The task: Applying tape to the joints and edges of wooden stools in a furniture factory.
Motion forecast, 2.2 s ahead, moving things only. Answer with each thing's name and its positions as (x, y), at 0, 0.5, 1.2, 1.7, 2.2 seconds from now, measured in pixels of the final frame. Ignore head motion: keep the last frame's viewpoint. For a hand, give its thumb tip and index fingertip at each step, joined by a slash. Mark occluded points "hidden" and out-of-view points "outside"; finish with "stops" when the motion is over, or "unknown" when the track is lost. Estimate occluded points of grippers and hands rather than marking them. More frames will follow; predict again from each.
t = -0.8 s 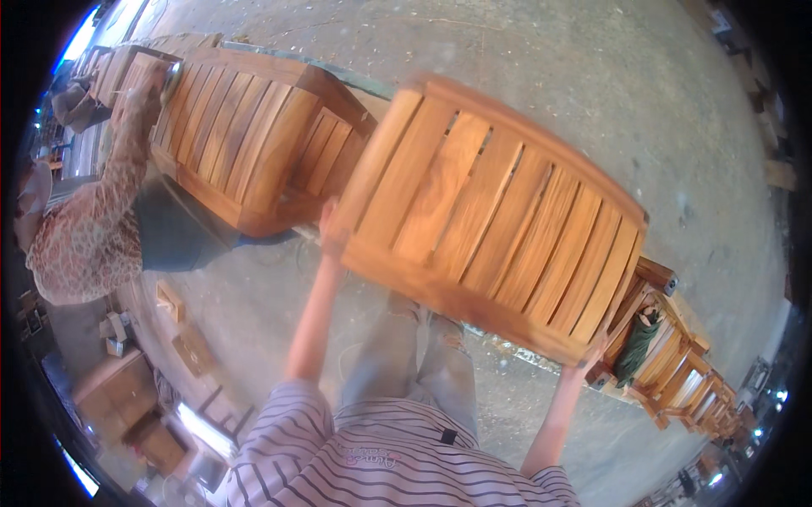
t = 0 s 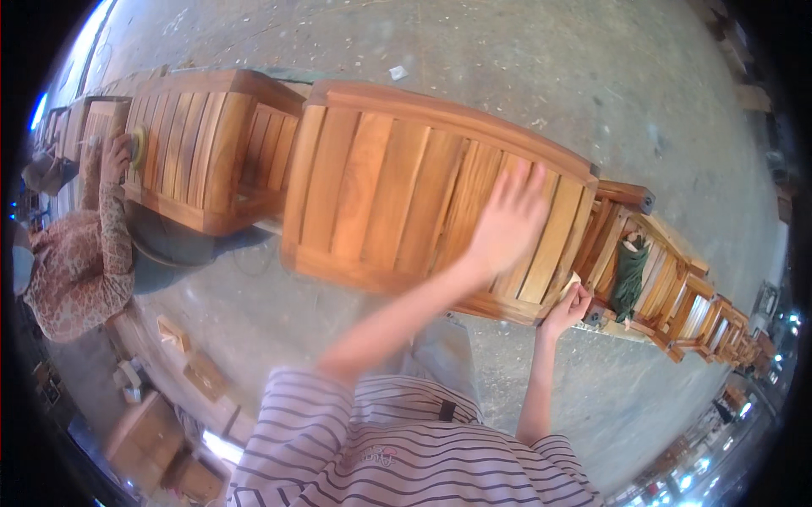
left hand: (541, 216)/(532, 209) (375, 181)/(370, 179) (269, 219)/(267, 205) (446, 317)/(441, 287) (330, 203)/(315, 165)

